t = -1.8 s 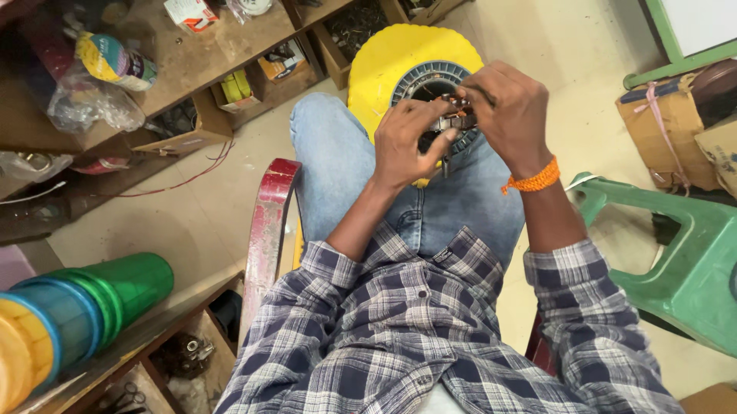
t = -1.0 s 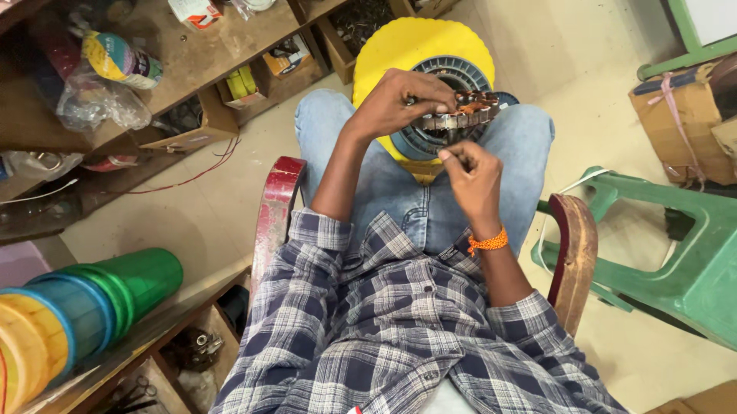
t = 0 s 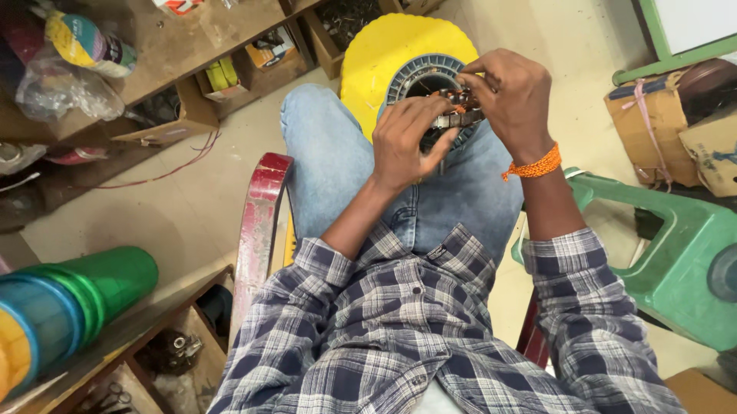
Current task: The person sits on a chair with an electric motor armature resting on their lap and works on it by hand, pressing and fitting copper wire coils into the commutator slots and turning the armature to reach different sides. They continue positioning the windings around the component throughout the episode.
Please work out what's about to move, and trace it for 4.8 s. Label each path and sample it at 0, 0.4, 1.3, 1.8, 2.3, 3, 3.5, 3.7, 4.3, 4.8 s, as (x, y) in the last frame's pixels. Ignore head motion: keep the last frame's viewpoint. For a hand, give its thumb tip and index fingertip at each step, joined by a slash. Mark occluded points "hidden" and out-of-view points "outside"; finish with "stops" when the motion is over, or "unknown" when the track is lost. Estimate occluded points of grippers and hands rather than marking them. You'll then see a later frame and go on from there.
left hand: (456, 130)/(448, 103) (443, 104)/(448, 98) (450, 132)/(446, 105) (457, 113)/(443, 83) (429, 109)/(435, 100) (454, 131)/(450, 106) (459, 130)/(451, 100) (461, 100)/(452, 76) (436, 114)/(442, 105) (454, 136)/(450, 108)
right hand: (460, 73)/(471, 69) (452, 102)/(462, 100) (503, 126)/(512, 125) (460, 71)/(474, 69) (438, 128)/(445, 128) (525, 123)/(530, 133) (476, 58)/(484, 62) (464, 61)/(473, 61) (434, 157)/(438, 160) (488, 127)/(498, 127)

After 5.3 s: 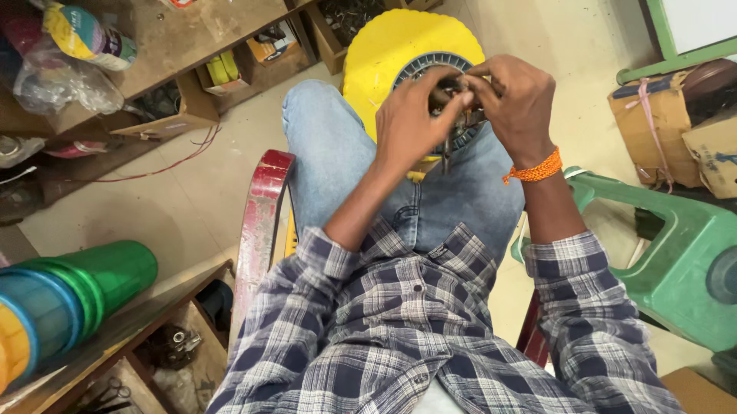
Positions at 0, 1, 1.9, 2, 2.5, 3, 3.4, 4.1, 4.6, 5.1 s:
left hand: (461, 108)/(453, 86) (461, 134)/(458, 101) (468, 90)/(473, 78) (451, 99)/(457, 92) (445, 122)/(451, 97) (457, 127)/(455, 101) (469, 98)/(463, 78) (439, 107)/(448, 98) (459, 130)/(456, 103) (468, 121)/(454, 92)
right hand: (470, 75)/(474, 72) (497, 156)/(498, 153) (471, 66)/(484, 66) (468, 91)/(478, 90) (454, 156)/(457, 163) (495, 95)/(502, 93) (472, 67)/(480, 61) (443, 160)/(446, 166) (517, 137)/(518, 134) (474, 60)/(480, 57)

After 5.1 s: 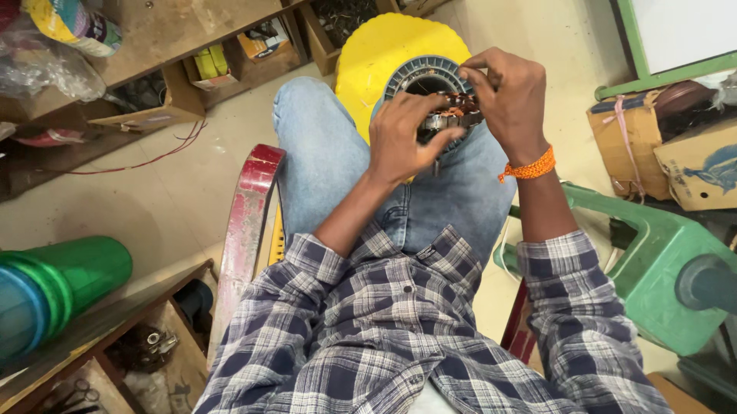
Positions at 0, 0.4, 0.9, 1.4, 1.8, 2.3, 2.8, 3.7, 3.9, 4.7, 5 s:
left hand: (458, 126)/(445, 96) (435, 110)/(441, 103) (445, 142)/(444, 105) (452, 133)/(447, 107) (456, 116)/(438, 87) (434, 112)/(440, 102) (456, 136)/(457, 103) (446, 99)/(453, 92) (437, 106)/(446, 97) (456, 133)/(451, 103) (457, 120)/(449, 93)
right hand: (465, 67)/(471, 64) (450, 108)/(460, 107) (465, 153)/(467, 157) (483, 96)/(490, 97) (466, 65)/(474, 65) (440, 136)/(446, 138) (489, 145)/(493, 145) (461, 101)/(467, 97) (443, 134)/(448, 139) (497, 114)/(502, 113) (465, 77)/(471, 74)

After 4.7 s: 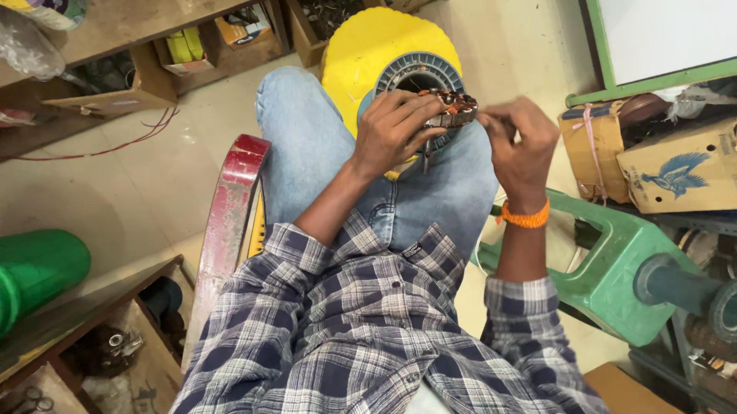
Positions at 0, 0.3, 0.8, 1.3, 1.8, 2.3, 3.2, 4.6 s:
left hand: (441, 132)/(438, 102) (443, 119)/(436, 92) (421, 105)/(428, 98) (425, 110)/(435, 99) (439, 134)/(438, 105) (445, 123)/(434, 95) (424, 128)/(433, 100) (415, 101)/(424, 94)
right hand: (481, 116)/(486, 114) (452, 77)/(458, 74) (430, 126)/(437, 131) (427, 165)/(425, 169) (492, 151)/(496, 148) (450, 65)/(459, 63) (423, 160)/(426, 167) (424, 131)/(431, 131)

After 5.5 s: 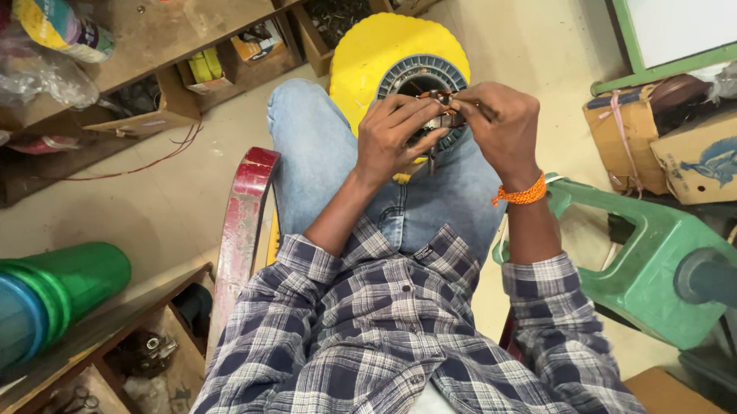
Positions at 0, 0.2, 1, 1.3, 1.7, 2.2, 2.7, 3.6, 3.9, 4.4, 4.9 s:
left hand: (443, 130)/(438, 104) (442, 130)/(437, 104) (444, 135)/(437, 106) (441, 134)/(438, 104) (451, 108)/(449, 88) (435, 114)/(441, 103) (425, 115)/(431, 106) (437, 137)/(435, 111) (439, 137)/(437, 110) (436, 112)/(426, 85) (417, 114)/(423, 108)
right hand: (459, 101)/(458, 97) (458, 94)/(464, 86) (472, 148)/(477, 144) (462, 103)/(467, 101) (445, 90)/(458, 83) (437, 139)/(442, 140) (426, 142)/(426, 146) (477, 128)/(484, 131) (456, 103)/(464, 100) (440, 83)/(454, 79) (430, 144)/(436, 144)

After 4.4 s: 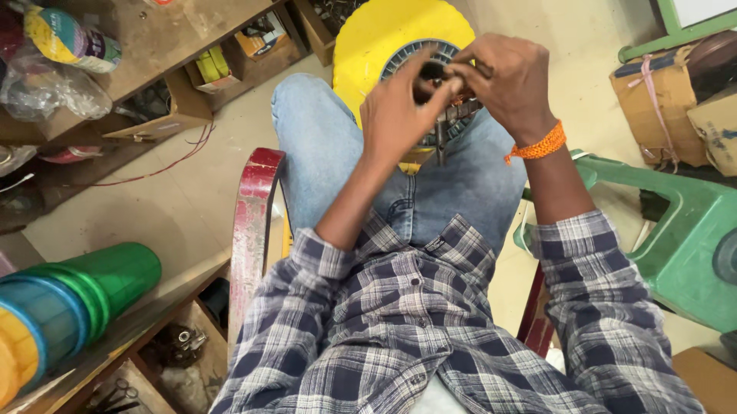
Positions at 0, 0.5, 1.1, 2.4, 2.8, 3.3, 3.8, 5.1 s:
left hand: (445, 97)/(433, 68) (425, 100)/(431, 93) (444, 126)/(439, 95) (431, 101)/(437, 89) (436, 101)/(443, 91) (460, 122)/(451, 93) (462, 120)/(451, 89) (454, 124)/(452, 92)
right hand: (447, 65)/(462, 60) (439, 131)/(446, 131) (500, 127)/(503, 125) (441, 115)/(449, 109) (450, 141)/(451, 143) (496, 94)/(505, 93) (468, 64)/(476, 62) (492, 111)/(499, 109)

